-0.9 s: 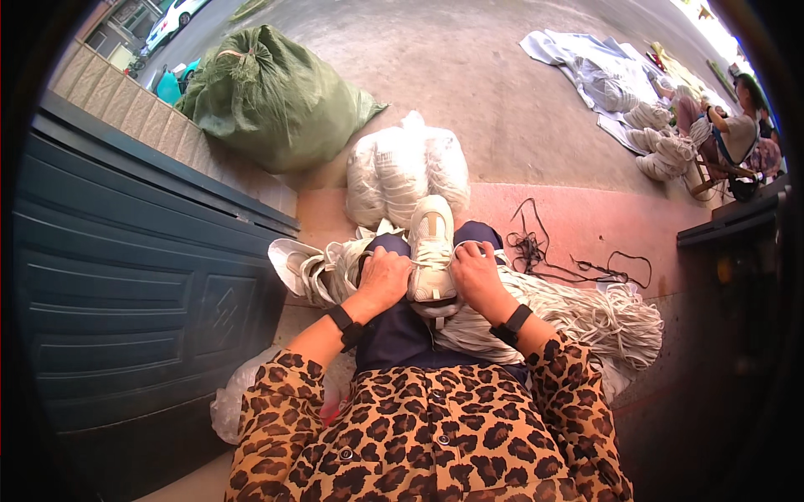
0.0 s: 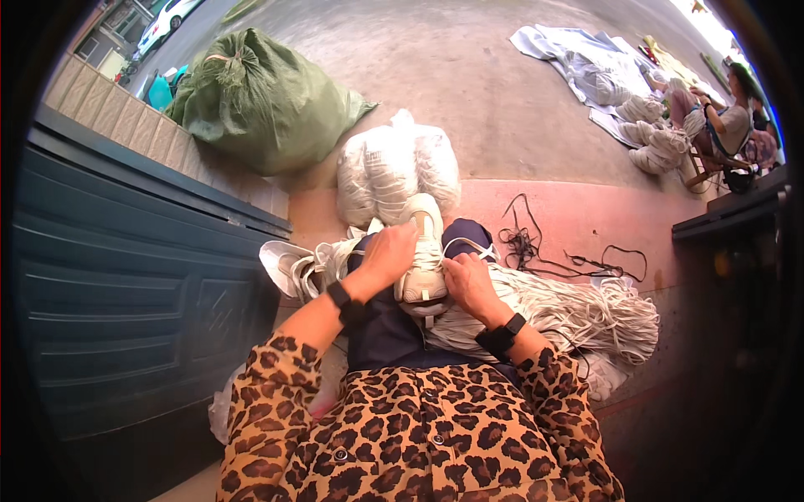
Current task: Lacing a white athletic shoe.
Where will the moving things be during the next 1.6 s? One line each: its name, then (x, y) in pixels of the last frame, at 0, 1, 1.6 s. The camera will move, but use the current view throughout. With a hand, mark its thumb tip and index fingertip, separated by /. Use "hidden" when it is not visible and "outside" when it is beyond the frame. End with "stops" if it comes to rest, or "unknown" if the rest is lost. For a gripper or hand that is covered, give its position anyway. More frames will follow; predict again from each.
white shoelace: (431, 257) (496, 258) (407, 263)
left hand: (414, 232)/(413, 230) (421, 246)/(425, 235) (389, 266)/(389, 262)
right hand: (447, 272)/(448, 267) (726, 181)/(715, 181) (414, 276)/(420, 274)

